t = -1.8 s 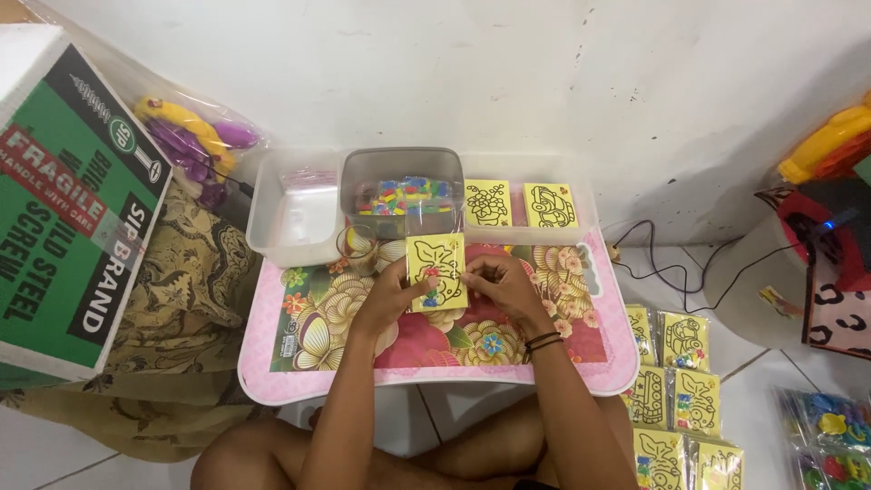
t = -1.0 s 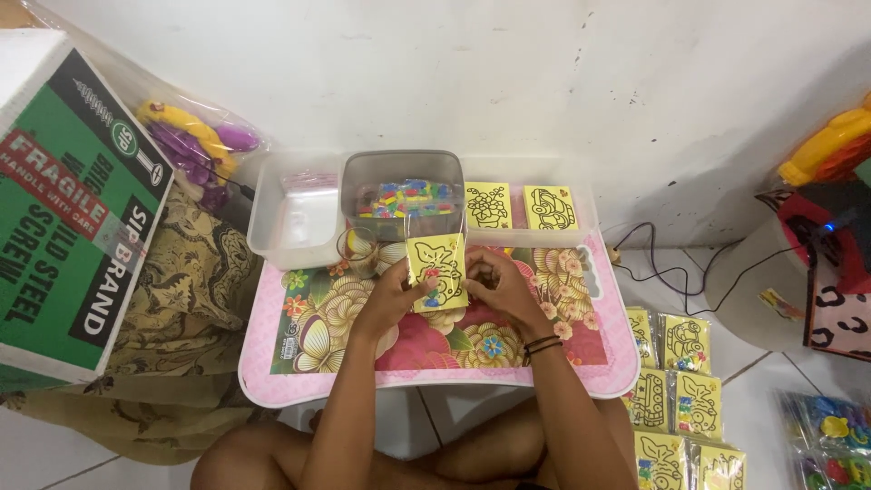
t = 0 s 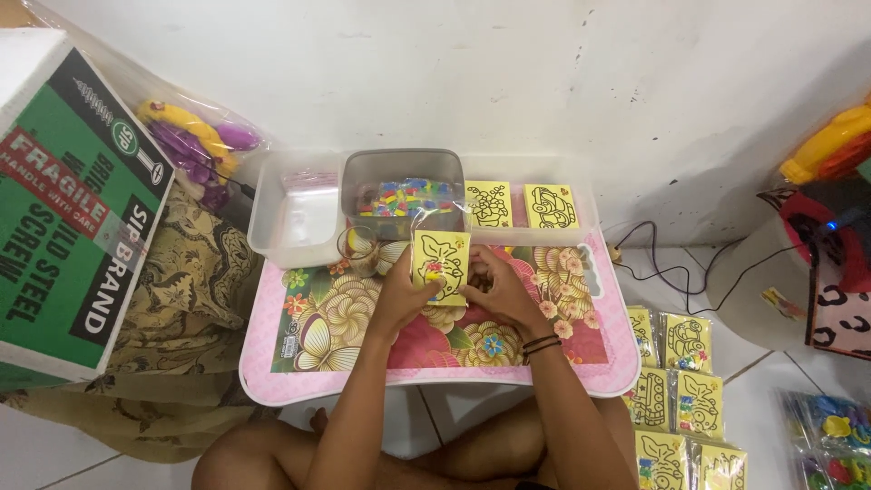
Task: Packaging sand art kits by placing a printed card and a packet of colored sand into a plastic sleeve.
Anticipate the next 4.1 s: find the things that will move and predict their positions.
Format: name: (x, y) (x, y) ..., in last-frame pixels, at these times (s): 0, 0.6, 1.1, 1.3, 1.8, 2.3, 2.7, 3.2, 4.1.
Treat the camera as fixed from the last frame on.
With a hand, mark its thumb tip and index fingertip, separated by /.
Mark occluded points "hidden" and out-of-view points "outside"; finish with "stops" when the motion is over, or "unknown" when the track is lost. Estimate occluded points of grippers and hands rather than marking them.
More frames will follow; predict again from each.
sleeved yellow fish card with sand packet: (441, 268) (442, 268) (448, 272) (451, 278) (448, 284) (447, 283) (451, 287) (453, 291) (454, 298)
left hand: (440, 287)/(434, 254) (455, 279)/(437, 263) (449, 277)/(443, 266) (434, 263)/(439, 266) (432, 267)/(434, 273) (429, 268)/(432, 270) (436, 271)/(439, 273) (424, 268)/(417, 252) (427, 267)/(429, 265)
right hand: (458, 291)/(453, 258) (458, 290)/(459, 259) (470, 268)/(464, 264) (469, 270)/(470, 273) (475, 272)/(469, 272) (475, 270)/(471, 266) (473, 271)/(488, 225) (474, 273)/(474, 241) (476, 267)/(475, 265)

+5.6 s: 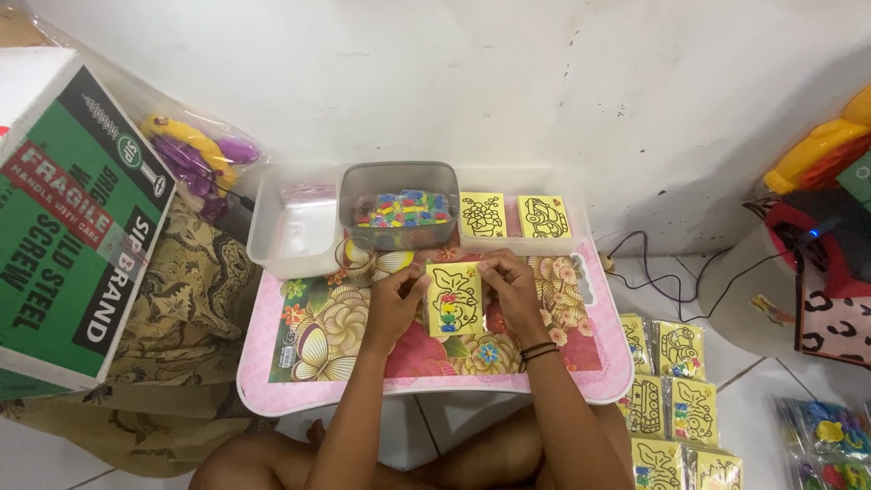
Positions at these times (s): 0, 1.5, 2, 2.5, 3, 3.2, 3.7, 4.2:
sleeved yellow fish card with sand packet: (455, 298) (457, 282) (454, 281) (456, 278) (496, 278) (535, 290) (697, 347) (752, 393)
right hand: (480, 264)/(477, 272) (480, 264)/(477, 276) (476, 267)/(475, 275) (483, 262)/(481, 272) (520, 262)/(518, 270) (563, 278)/(560, 283) (731, 346)/(728, 348) (790, 402)/(786, 399)

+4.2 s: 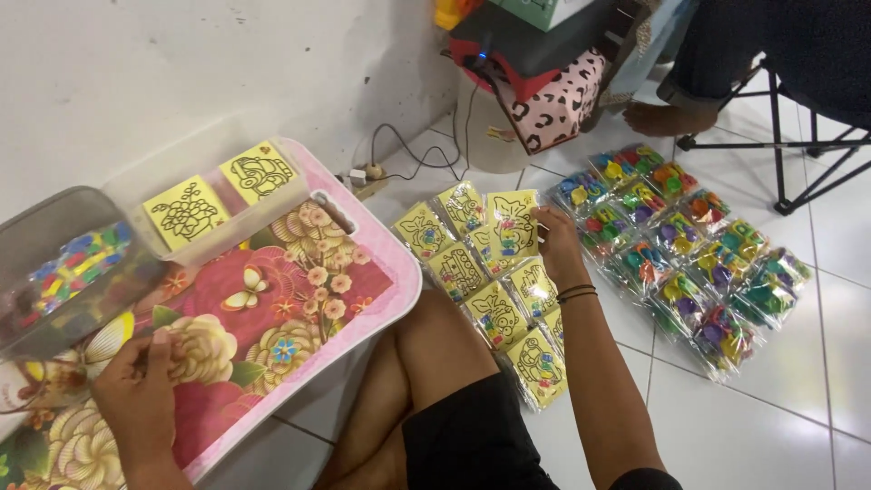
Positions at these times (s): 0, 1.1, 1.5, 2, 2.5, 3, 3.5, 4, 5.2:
sleeved yellow fish card with sand packet: (512, 225) (554, 322) (553, 328) (550, 335) (546, 330) (542, 325) (552, 331) stops
left hand: (160, 338)/(170, 340) (124, 353)/(131, 356) (126, 351)/(136, 361) (126, 350)/(138, 360) (125, 350)/(135, 357) (125, 347)/(135, 357) (128, 346)/(138, 352) (130, 344)/(140, 350) (130, 353)/(134, 352)
right hand: (536, 213)/(533, 213) (570, 305)/(563, 308) (568, 311)/(562, 317) (559, 320)/(565, 301) (536, 347)/(533, 315) (535, 343)/(530, 312) (519, 369)/(513, 329) (518, 376)/(509, 336) (486, 322)/(473, 280)

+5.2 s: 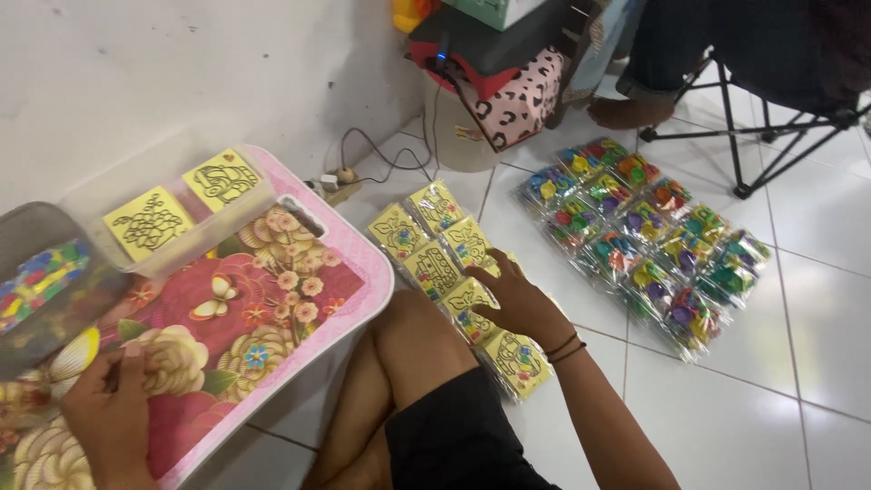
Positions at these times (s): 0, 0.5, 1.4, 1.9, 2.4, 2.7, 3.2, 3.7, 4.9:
empty clear plastic sleeve: hidden hidden hidden outside outside outside (182, 336) (172, 325) (160, 325)
left hand: (134, 353)/(138, 352) (110, 364)/(122, 365) outside outside outside outside (152, 349)/(158, 351) (167, 369)/(165, 368) (118, 356)/(136, 359)
right hand: (481, 312)/(467, 272) (187, 324)/(188, 306) (175, 304)/(211, 312) (181, 305)/(209, 302) (183, 288)/(221, 297) (209, 261)/(202, 285) (200, 292)/(196, 301) (207, 282)/(208, 284) (192, 277)/(194, 285)

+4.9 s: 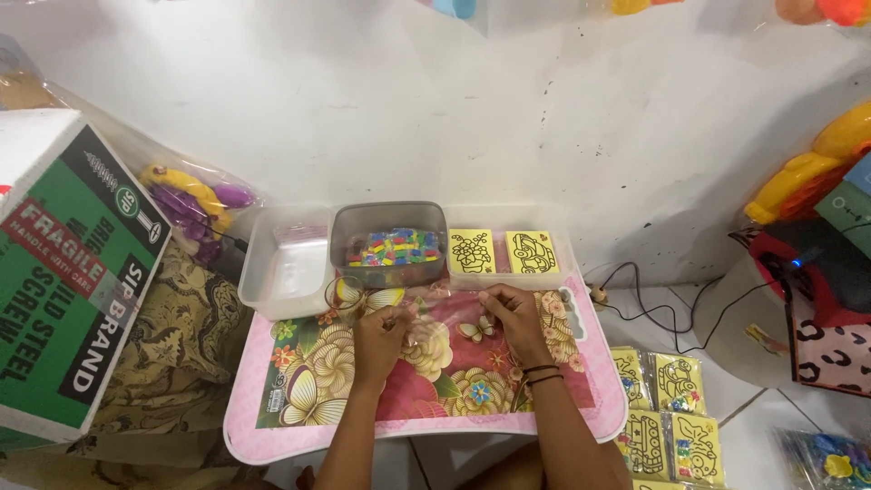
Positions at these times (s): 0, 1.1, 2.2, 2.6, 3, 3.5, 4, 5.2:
empty clear plastic sleeve: (444, 313) (443, 313) (445, 317) (446, 316) (445, 312) (444, 306) (419, 301) (437, 295)
left hand: (412, 315)/(418, 324) (409, 306)/(412, 322) (418, 313)/(424, 333) (419, 316)/(419, 342) (418, 313)/(420, 341) (415, 309)/(421, 330) (405, 305)/(416, 327) (399, 303)/(413, 307)
right hand: (481, 296)/(478, 302) (480, 299)/(470, 315) (484, 287)/(468, 308) (495, 285)/(475, 303) (502, 281)/(480, 290) (495, 287)/(482, 306) (537, 278)/(499, 291) (501, 240)/(518, 258)

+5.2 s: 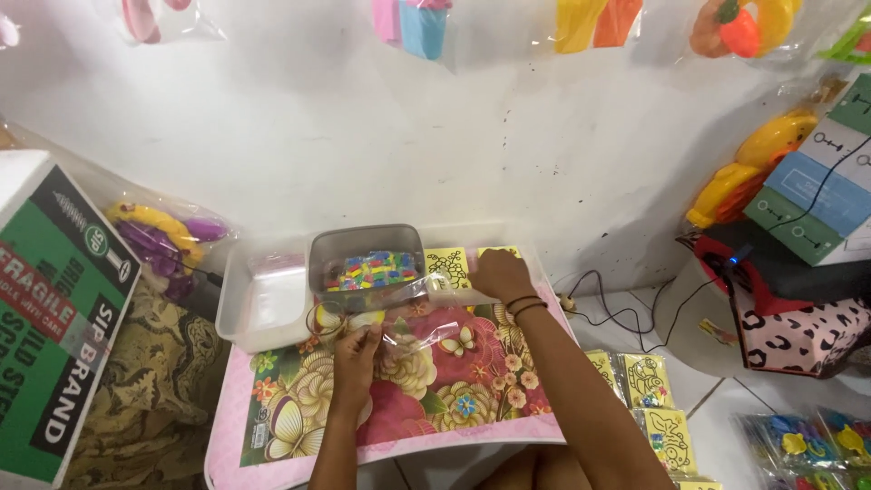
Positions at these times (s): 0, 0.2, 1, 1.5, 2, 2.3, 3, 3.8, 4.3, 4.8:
yellow card with flower drawing: (446, 268) (446, 268) (451, 256) (486, 275) (486, 297) (483, 304) (469, 318) (497, 293) (500, 295) (489, 299)
left hand: (378, 328)/(392, 331) (380, 327)/(392, 337) (379, 326)/(393, 335) (376, 326)/(389, 343) (377, 327)/(391, 345) (376, 330)/(389, 347) (387, 332)/(396, 348) (383, 331)/(396, 346) (386, 331)/(398, 347) (386, 328)/(393, 353)
right hand: (472, 260)/(490, 276) (456, 279)/(476, 273) (461, 269)/(472, 264) (507, 277)/(508, 265) (504, 304)/(514, 287) (505, 305)/(513, 287) (492, 307)/(490, 288) (503, 304)/(528, 298) (507, 301)/(536, 288) (498, 303)/(526, 297)

